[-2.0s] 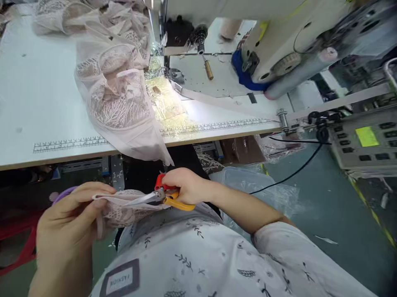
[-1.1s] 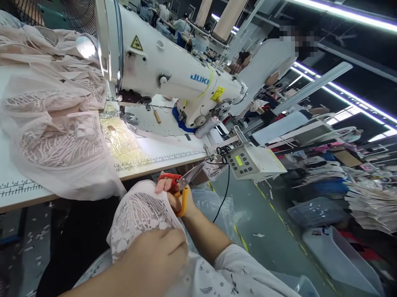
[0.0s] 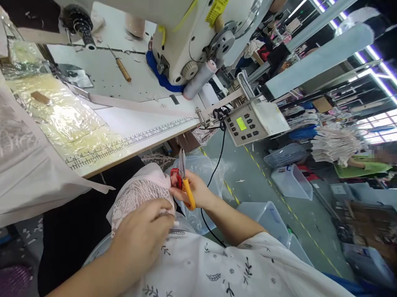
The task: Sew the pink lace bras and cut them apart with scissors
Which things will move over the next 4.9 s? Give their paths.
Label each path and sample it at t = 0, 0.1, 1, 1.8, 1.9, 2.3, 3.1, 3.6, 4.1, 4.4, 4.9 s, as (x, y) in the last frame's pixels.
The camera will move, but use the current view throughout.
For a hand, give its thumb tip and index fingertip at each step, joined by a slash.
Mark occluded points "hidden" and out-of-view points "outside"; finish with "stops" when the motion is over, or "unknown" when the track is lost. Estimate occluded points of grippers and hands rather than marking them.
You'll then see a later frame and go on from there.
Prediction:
scissors with red and yellow handles: (184, 179) (186, 182) (169, 182) (165, 186) (163, 186) (164, 183) (148, 213) (143, 252) (142, 227) (143, 213) (139, 212)
pink lace bra: (140, 194) (144, 188) (147, 213) (146, 223) (144, 225) (139, 234) (107, 272) outside (100, 258) (100, 242) (103, 231)
left hand: (162, 219)/(170, 221) (157, 213)/(163, 215) (145, 197)/(144, 199) (142, 202)/(143, 202) (140, 204)/(142, 205) (136, 209)/(138, 209) (91, 243)/(97, 240) outside (90, 244)/(89, 256) (95, 230)/(95, 237) (100, 220)/(94, 235)
right hand: (166, 196)/(175, 186) (167, 200)/(175, 189) (159, 192)/(168, 189) (149, 199)/(165, 189) (149, 197)/(165, 190) (146, 200)/(157, 192) (127, 243)/(135, 212) outside/(125, 248) (139, 268)/(155, 215) (141, 242)/(157, 215) (141, 245)/(153, 206)

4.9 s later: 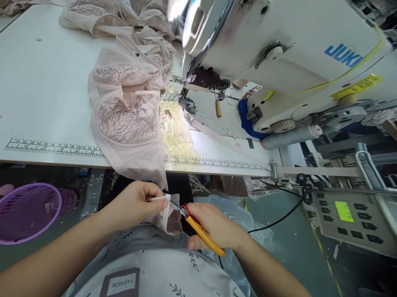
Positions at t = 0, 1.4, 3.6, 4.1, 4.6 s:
scissors with red and yellow handles: (191, 219) (233, 134) (251, 132) stops
pink lace bra: (167, 214) (121, 208) (187, 259) (150, 160) (160, 161)
left hand: (170, 205)/(160, 212) (96, 193)/(97, 196) unknown
right hand: (188, 249)/(197, 223) (234, 139)/(240, 140) (220, 189)/(207, 191) (191, 171)/(180, 169) (194, 178)/(189, 175)

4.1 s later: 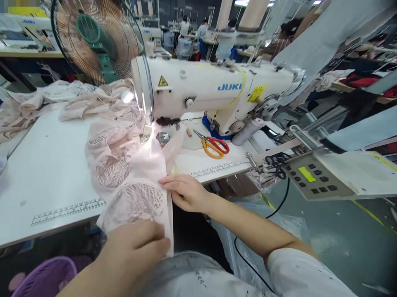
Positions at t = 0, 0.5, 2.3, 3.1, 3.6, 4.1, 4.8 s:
scissors with red and yellow handles: (212, 144) (212, 144) (210, 143) (199, 234) (198, 232) stops
pink lace bra: (141, 194) (153, 191) hidden (167, 238) (164, 242) (162, 244) (160, 243)
right hand: (174, 190)/(165, 192) (186, 195)/(181, 194) (218, 153)/(220, 150) (198, 264)/(208, 234) (197, 254)/(210, 236) (196, 257)/(209, 234) (189, 245)/(206, 238)

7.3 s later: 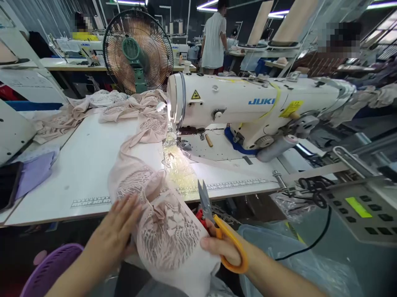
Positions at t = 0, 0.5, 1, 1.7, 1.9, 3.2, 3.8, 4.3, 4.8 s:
scissors with red and yellow handles: (216, 226) (204, 215) (186, 227) (193, 245) (191, 242) (186, 231) (185, 235) (195, 244) (184, 223)
pink lace bra: (160, 221) (159, 224) (150, 235) (173, 258) (172, 258) (169, 261) (165, 265) (166, 279) (148, 263)
left hand: (140, 233)/(142, 208) (134, 222)/(141, 204) (127, 262)/(133, 253) (164, 246)/(176, 244) (162, 246)/(170, 249) (154, 243)/(162, 249) (165, 252)/(165, 253) (138, 265)/(142, 274) unknown
right hand: (203, 245)/(193, 243) (192, 213)/(203, 212) (183, 237)/(184, 226) (187, 255)/(191, 247) (183, 255)/(188, 244) (176, 252)/(187, 239) (168, 259)/(187, 239) (192, 251)/(206, 243) (187, 232)/(198, 227)

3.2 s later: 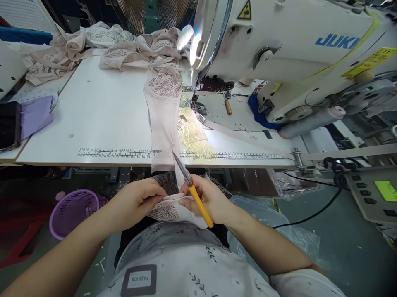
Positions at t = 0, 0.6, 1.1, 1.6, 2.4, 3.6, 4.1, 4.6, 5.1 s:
scissors with red and yellow handles: (192, 188) (191, 191) (202, 198) (191, 181) (185, 177) (177, 179) (200, 214) (204, 221) (200, 219)
pink lace bra: (174, 210) (172, 211) (172, 222) (155, 208) (191, 202) (186, 204) (174, 203) (174, 208) (176, 209)
left hand: (159, 194)/(166, 200) (169, 202)/(169, 203) (145, 209)/(147, 216) unknown
right hand: (180, 203)/(192, 195) (173, 208)/(192, 194) (197, 204)/(213, 199) (193, 188)/(206, 185) (189, 189)/(201, 183) (184, 192)/(193, 185) (193, 227)/(207, 216) (196, 232)/(211, 229) (192, 231)/(207, 228)

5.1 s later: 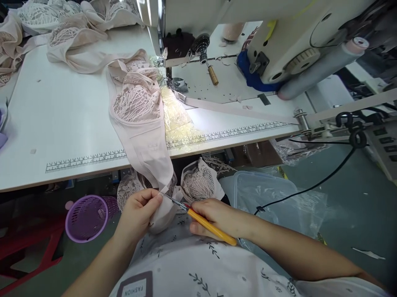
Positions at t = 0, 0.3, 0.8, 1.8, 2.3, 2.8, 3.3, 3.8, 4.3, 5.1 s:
scissors with red and yellow handles: (195, 214) (192, 214) (192, 212) (195, 203) (179, 199) (218, 181) (252, 166) (177, 197) (183, 196) (202, 182)
pink lace bra: (165, 211) (165, 211) (166, 208) (171, 206) (188, 194) (177, 197) (181, 192) (168, 208) (147, 203) (173, 209)
left hand: (165, 195)/(159, 207) (165, 196)/(159, 207) (164, 194)/(160, 208) (164, 197)/(165, 203) (169, 202)/(173, 204) (148, 192)/(150, 196) (154, 195)/(155, 198) (163, 202)/(164, 205) (114, 213)/(123, 206) (165, 192)/(164, 171)
right hand: (186, 231)/(204, 222) (183, 232)/(200, 221) (179, 227)/(200, 217) (183, 213)/(202, 208) (180, 209)/(184, 199) unknown

